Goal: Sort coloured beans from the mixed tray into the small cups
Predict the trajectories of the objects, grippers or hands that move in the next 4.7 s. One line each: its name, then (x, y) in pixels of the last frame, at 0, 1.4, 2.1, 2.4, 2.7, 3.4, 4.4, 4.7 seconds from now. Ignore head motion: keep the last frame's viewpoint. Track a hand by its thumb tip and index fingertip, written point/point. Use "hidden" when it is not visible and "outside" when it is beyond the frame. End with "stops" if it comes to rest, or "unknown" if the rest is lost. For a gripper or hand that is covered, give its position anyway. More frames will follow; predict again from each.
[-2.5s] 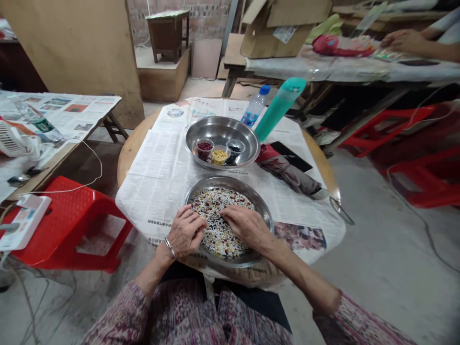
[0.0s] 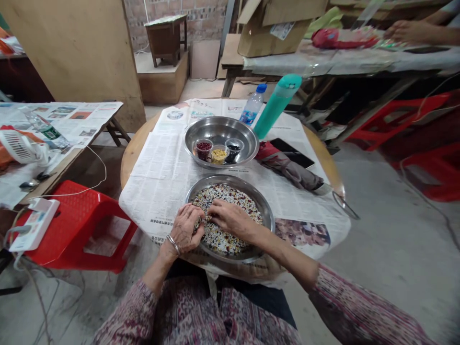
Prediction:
yellow bean: hidden (215, 215) (214, 155) (216, 154) (218, 153) hidden hidden hidden
right hand: (212, 215)/(208, 215) (219, 218)/(213, 218) (219, 156)/(216, 154) (220, 156)/(217, 155) (220, 153)/(218, 155) (220, 152)/(217, 152) (203, 204)/(201, 196) (221, 214)/(215, 216)

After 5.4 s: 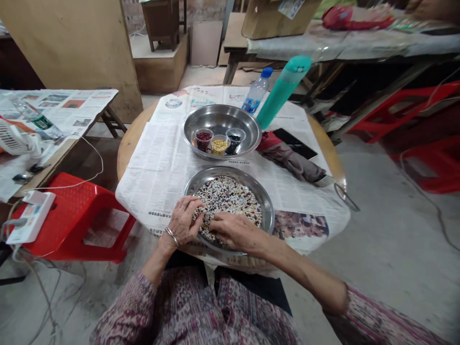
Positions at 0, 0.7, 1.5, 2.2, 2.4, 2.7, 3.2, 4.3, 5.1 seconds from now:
left hand: (201, 214)/(205, 207) (201, 214)/(206, 208) (201, 214)/(206, 210) (205, 217)/(207, 214) (215, 237)/(210, 214) (227, 238)/(238, 229) (223, 193)/(226, 189) (243, 219)/(246, 216) (230, 200)/(239, 194)
right hand: (219, 230)/(212, 233) (228, 216)/(224, 221) (218, 211)/(212, 213) (241, 202)/(235, 196) (229, 210)/(221, 203) (252, 207)/(240, 200) (258, 216)/(245, 209) (268, 220)/(260, 222) (260, 214)/(255, 208)

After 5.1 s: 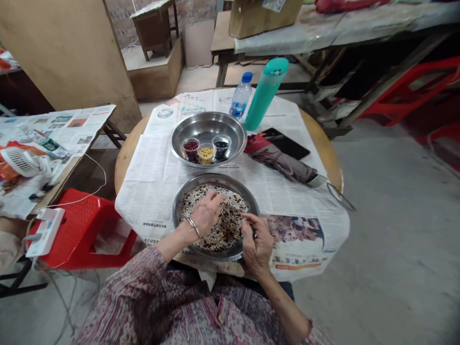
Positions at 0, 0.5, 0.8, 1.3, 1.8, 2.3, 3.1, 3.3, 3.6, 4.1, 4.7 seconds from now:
left hand: (218, 208)/(226, 202) (231, 230)/(229, 209) (210, 220)/(216, 220) (233, 229)/(234, 219) (201, 208)/(209, 207) (208, 203)/(212, 206) (235, 215)/(239, 214) (213, 199)/(218, 199) (195, 215)/(200, 217) (194, 230)/(199, 230) (193, 230)/(199, 229)
right hand: (245, 222)/(241, 216) (245, 222)/(241, 216) (245, 222)/(240, 217) (246, 222)/(240, 216) (244, 222)/(240, 216) (245, 222)/(240, 216) (250, 221)/(245, 215) (250, 221)/(244, 214) (243, 222)/(239, 216) (196, 210)/(192, 207) (216, 246)/(210, 249)

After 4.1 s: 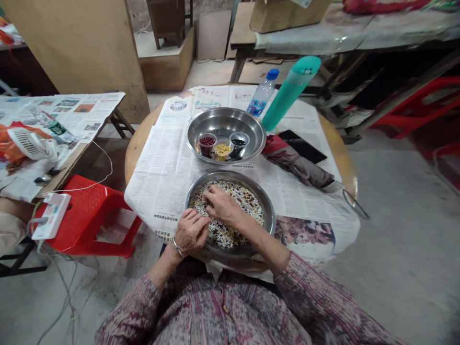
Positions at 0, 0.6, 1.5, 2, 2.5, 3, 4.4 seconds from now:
left hand: (208, 224)/(213, 224) (207, 224)/(213, 223) (208, 224)/(213, 223) (207, 223)/(213, 223) (204, 221)/(211, 218) (204, 219)/(210, 217) (204, 220)/(206, 210)
right hand: (209, 205)/(205, 202) (228, 241)/(221, 244) (239, 224)/(234, 229) (227, 207)/(222, 198) (214, 220)/(207, 222) (236, 200)/(226, 196) (242, 221)/(232, 222)

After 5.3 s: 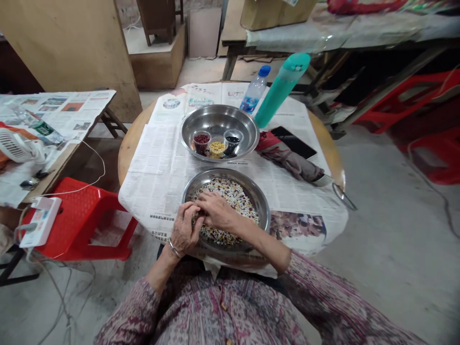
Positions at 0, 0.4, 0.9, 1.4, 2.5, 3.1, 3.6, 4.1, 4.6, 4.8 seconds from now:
black bean: hidden hidden hidden hidden (217, 209) (218, 168) (230, 139) (230, 142) (229, 140) hidden
left hand: (200, 218)/(202, 209) (202, 219)/(204, 211) (205, 220)/(209, 220) (203, 219)/(206, 214) (205, 220)/(208, 220) (204, 215)/(199, 222) stops
right hand: (198, 214)/(196, 209) (225, 223)/(219, 222) (231, 193)/(226, 187) (217, 217)/(214, 217) (223, 210)/(216, 212) (218, 169)/(217, 172) (233, 139)/(231, 140) (232, 144)/(231, 143) (230, 141)/(231, 141) (230, 139)/(231, 140)

